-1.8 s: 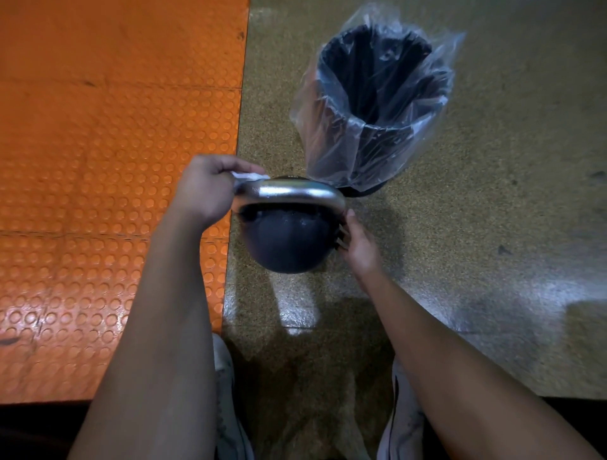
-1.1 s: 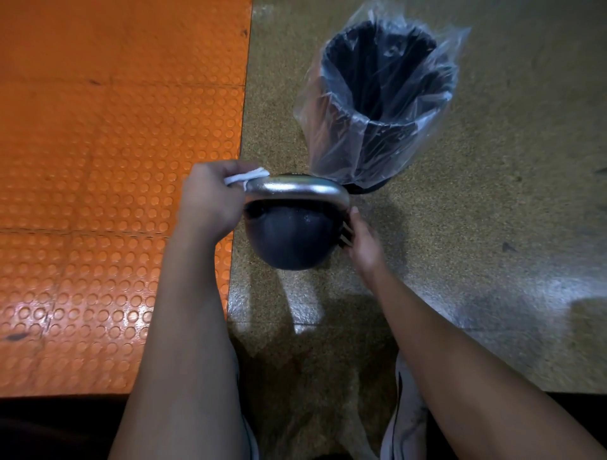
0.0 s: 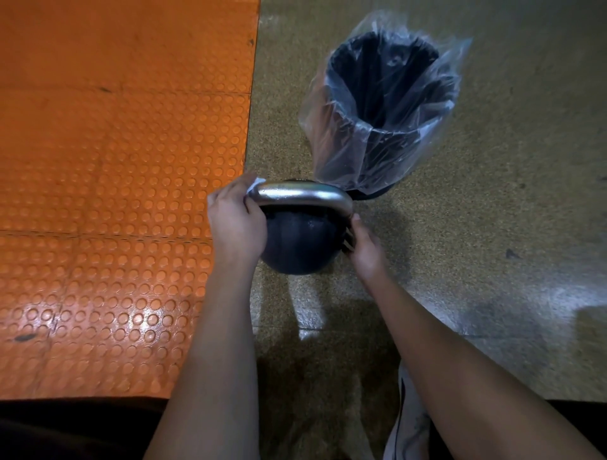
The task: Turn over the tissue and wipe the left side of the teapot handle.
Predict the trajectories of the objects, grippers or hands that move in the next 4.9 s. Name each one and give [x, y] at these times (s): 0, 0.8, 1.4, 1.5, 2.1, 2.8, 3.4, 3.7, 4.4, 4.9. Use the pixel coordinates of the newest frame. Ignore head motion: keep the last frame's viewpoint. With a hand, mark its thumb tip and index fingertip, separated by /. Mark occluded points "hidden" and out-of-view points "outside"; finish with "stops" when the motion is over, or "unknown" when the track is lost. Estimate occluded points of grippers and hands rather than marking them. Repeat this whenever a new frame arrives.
white tissue: [255, 185] [262, 187] [264, 187] [258, 193] [262, 191] [249, 207] [272, 222] [270, 212] [279, 216] [274, 212]
left hand: [240, 201]/[254, 175] [254, 215]/[254, 178] [259, 219]/[256, 179] [254, 223]/[249, 184] [257, 222]/[254, 182] [258, 237]/[239, 199] [273, 227]/[254, 214] [266, 210]/[261, 212] [269, 213]/[263, 209] [275, 208]/[268, 195]

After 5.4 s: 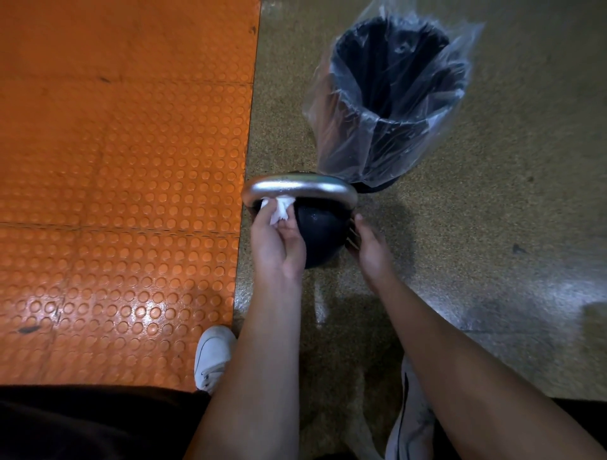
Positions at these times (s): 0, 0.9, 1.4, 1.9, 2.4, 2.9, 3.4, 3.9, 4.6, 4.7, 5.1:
white tissue: [280, 207] [279, 204] [273, 208] [276, 207] [275, 205] [255, 137] [282, 167] [282, 168] [293, 169] [281, 171] [279, 168]
left hand: [280, 200]/[276, 192] [277, 202]/[273, 195] [274, 205]/[272, 196] [275, 207]/[272, 196] [275, 204]/[271, 190] [245, 137]/[243, 105] [271, 159]/[296, 170] [274, 149]/[299, 164] [281, 154]/[303, 171] [271, 149]/[302, 165] [269, 156]/[299, 169]

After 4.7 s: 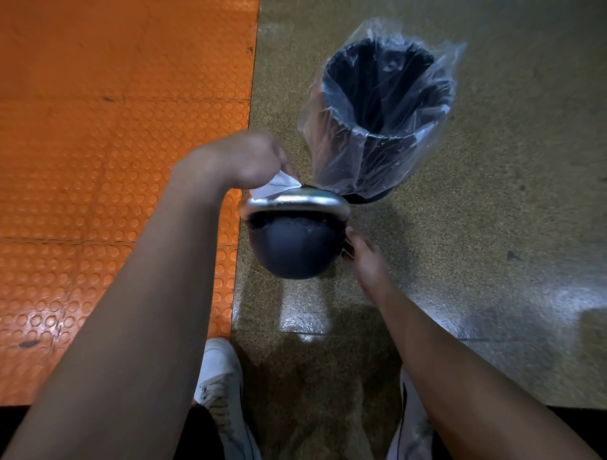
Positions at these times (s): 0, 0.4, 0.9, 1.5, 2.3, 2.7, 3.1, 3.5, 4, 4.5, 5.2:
white tissue: [275, 186] [273, 183] [274, 179] [276, 185] [270, 191] [282, 197] [286, 199] [279, 199] [280, 207] [281, 205] [282, 219]
left hand: [265, 165]/[295, 179] [263, 172]/[292, 184] [255, 187]/[286, 185] [266, 194]/[289, 185] [249, 220]/[265, 177] [260, 222]/[276, 181] [266, 221]/[285, 184] [257, 230]/[270, 183] [273, 246]/[270, 193] [278, 229]/[274, 200] [278, 232]/[279, 220]

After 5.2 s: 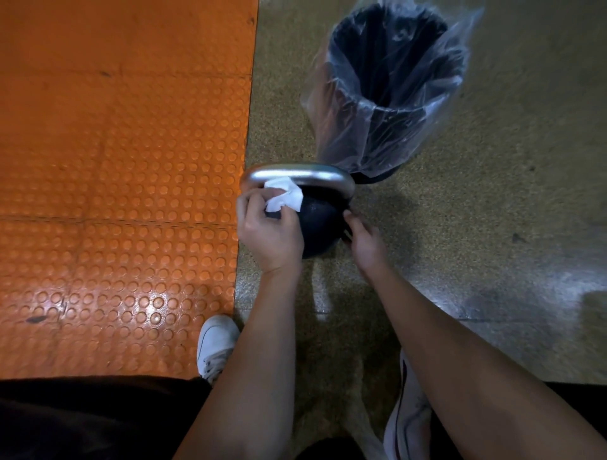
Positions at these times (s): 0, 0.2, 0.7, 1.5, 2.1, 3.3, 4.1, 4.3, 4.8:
white tissue: [285, 194] [295, 193] [282, 195] [286, 197] [295, 193] [278, 193] [272, 199] [282, 195] [272, 199]
left hand: [281, 208]/[282, 196] [288, 207]/[293, 193] [277, 207]/[279, 196] [280, 207]/[283, 198] [287, 205]/[292, 195] [287, 190]/[282, 174] [279, 200]/[274, 191] [286, 195]/[282, 189] [277, 200]/[274, 194]

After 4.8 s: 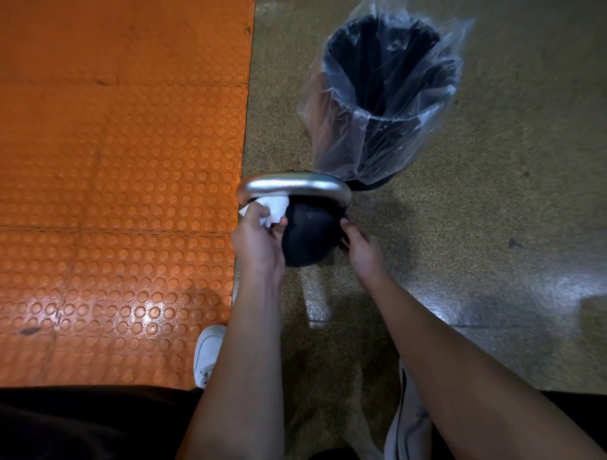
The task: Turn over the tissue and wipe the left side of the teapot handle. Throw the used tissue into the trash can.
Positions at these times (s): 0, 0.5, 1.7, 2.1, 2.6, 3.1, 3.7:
white tissue: [268, 209] [281, 202] [272, 204] [284, 204] [285, 203] [284, 140] [330, 9]
left hand: [273, 209]/[270, 204] [280, 202]/[277, 198] [275, 204]/[275, 199] [281, 205]/[282, 201] [280, 201]/[285, 193] [272, 139]/[286, 144] outside
right hand: [340, 218]/[334, 219] [341, 219]/[338, 218] [341, 221]/[339, 219] [340, 219]/[335, 221] [340, 216]/[334, 217] [361, 179]/[358, 169] [354, 12]/[364, 7]

